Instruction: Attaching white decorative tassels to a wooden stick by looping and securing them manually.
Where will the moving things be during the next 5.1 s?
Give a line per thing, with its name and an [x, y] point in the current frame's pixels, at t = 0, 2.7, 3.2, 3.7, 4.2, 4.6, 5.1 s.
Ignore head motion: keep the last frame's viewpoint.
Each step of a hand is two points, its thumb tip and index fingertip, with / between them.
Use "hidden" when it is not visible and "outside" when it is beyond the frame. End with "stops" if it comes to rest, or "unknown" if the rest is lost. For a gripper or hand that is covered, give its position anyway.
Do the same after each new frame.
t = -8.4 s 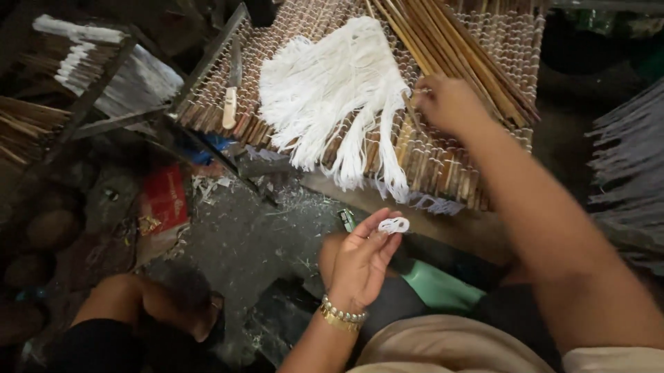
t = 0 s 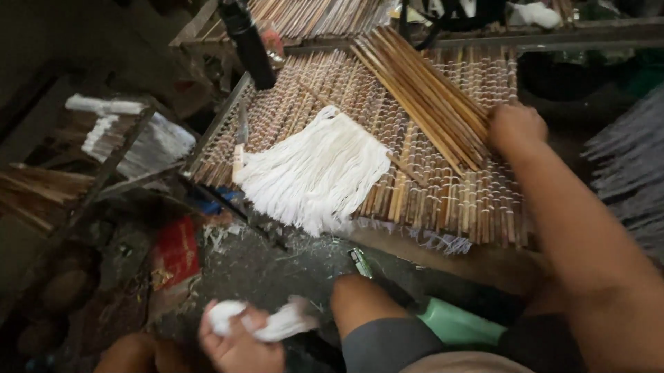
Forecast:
long wooden stick: hidden [534, 302] [492, 281] [487, 277] stops
small bundle of white strings: [259, 321] [517, 316] [505, 303] [512, 306] [513, 300] [510, 304] [504, 306]
left hand: [238, 315]/[209, 311] [445, 274]/[462, 271] [487, 294]/[497, 288] [491, 300]/[497, 298] [476, 294]/[489, 290] [491, 303]/[494, 297] [468, 286]/[479, 293]
right hand: [497, 125]/[494, 118] [521, 314]/[513, 285] [523, 297]/[515, 276] [527, 287]/[519, 282] [510, 294]/[511, 282] [516, 291]/[509, 281] [511, 288]/[510, 280]

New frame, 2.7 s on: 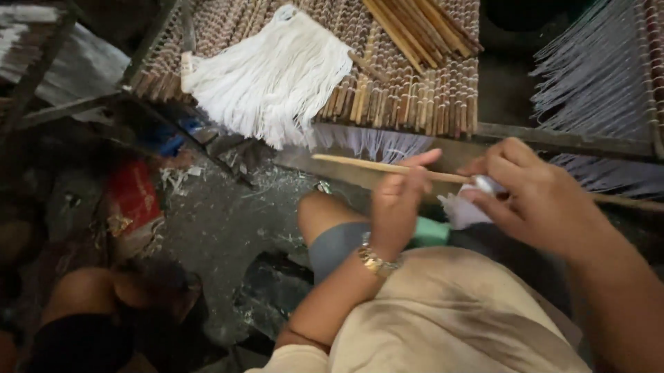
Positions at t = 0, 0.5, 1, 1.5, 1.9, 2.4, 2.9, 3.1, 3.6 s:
long wooden stick: [488, 183] [451, 171] [448, 166] [447, 170] [446, 169] [444, 168] [444, 163] [445, 167] [441, 159]
small bundle of white strings: [472, 199] [462, 189] [468, 190] [469, 186] [466, 189] [461, 191] [458, 189] [460, 186] [470, 191]
left hand: [409, 166]/[425, 164] [446, 183]/[455, 179] [449, 187]/[455, 186] [437, 184]/[448, 182] [449, 191]/[452, 187] [430, 177]/[439, 184] [425, 172]/[427, 170] [443, 180]/[447, 178] [395, 164]/[398, 165]
right hand: [475, 196]/[470, 173] [478, 180]/[472, 164] [483, 168]/[476, 168] [467, 179]/[469, 169] [472, 173]/[467, 168] [468, 173]/[468, 167] [472, 169]/[465, 164] [470, 174]/[468, 165] [486, 172]/[472, 149]

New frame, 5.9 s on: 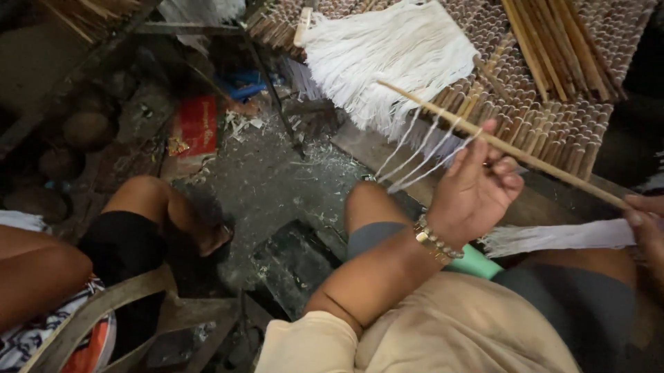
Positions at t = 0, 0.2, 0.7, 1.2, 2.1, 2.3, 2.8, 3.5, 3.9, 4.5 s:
long wooden stick: [514, 151] [511, 158] [523, 169] [528, 175] [532, 176] [525, 178] [528, 176] [520, 175] [509, 175] [526, 175]
small bundle of white strings: [571, 236] [568, 238] [575, 231] [569, 222] [566, 229] [568, 230] [568, 230] [565, 227] [563, 226] [573, 227]
left hand: [483, 140]/[491, 123] [465, 139]/[474, 124] [499, 176]/[507, 136] [550, 213]/[539, 204] [531, 189]/[541, 195] [555, 215]/[549, 176] [552, 212]/[557, 211] [554, 208]/[571, 213] [555, 212]/[563, 212] [490, 166]/[490, 170]
right hand: [634, 212]/[629, 202] [615, 215]/[608, 203] [653, 216]/[621, 203] [624, 224]/[596, 198] [579, 206]/[591, 211] [577, 208]/[590, 212] [617, 202]/[591, 214] [560, 213]/[589, 209] [568, 207]/[586, 207] [609, 218]/[610, 194]

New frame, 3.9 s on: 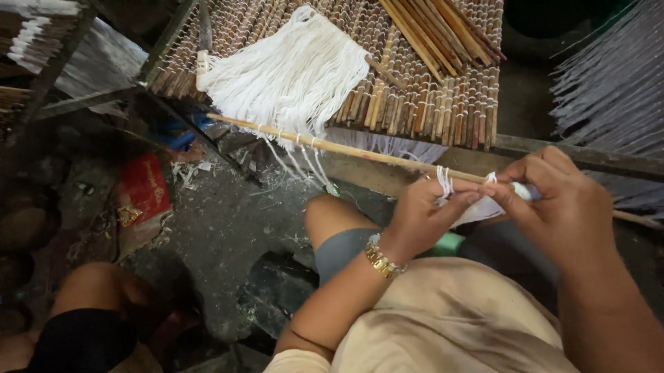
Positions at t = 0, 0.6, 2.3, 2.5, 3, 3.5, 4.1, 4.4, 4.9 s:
long wooden stick: [431, 169] [444, 165] hidden hidden [376, 140] [372, 134] [351, 132] [350, 134] [341, 137]
left hand: [477, 195]/[484, 191] [409, 168]/[412, 170] [358, 183]/[371, 200] [368, 197]/[375, 205] [417, 155]/[439, 145] [429, 159]/[455, 172] [478, 191]/[481, 183] [437, 168]/[443, 164] [475, 194]/[472, 162]
right hand: [488, 186]/[503, 180] [524, 186]/[518, 163] unknown

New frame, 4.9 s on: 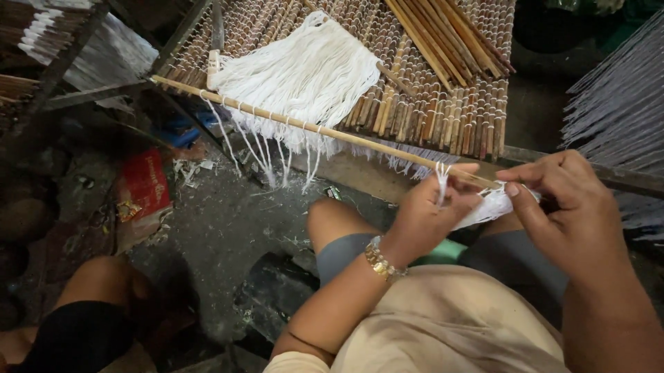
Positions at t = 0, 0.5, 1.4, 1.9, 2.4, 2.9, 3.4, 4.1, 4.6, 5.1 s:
long wooden stick: [348, 138] [365, 142] [360, 131] [417, 119] [382, 131] [324, 152] [319, 113] [301, 118] [318, 113] [330, 118]
small bundle of white strings: [492, 205] [494, 210] [483, 212] [526, 195] [515, 200] [496, 208] [491, 197] [493, 197] [487, 202] [487, 205]
left hand: [477, 200]/[475, 168] [433, 181]/[444, 184] [369, 148]/[381, 161] [358, 152]/[376, 180] [441, 197]/[450, 189] [490, 200]/[497, 189] [465, 185]/[462, 186] [485, 197]/[482, 195] [460, 184]/[461, 177] [451, 171]/[445, 163]
right hand: [512, 186]/[501, 173] [533, 197]/[512, 171] [510, 188]/[507, 174] [558, 162]/[549, 158] unknown

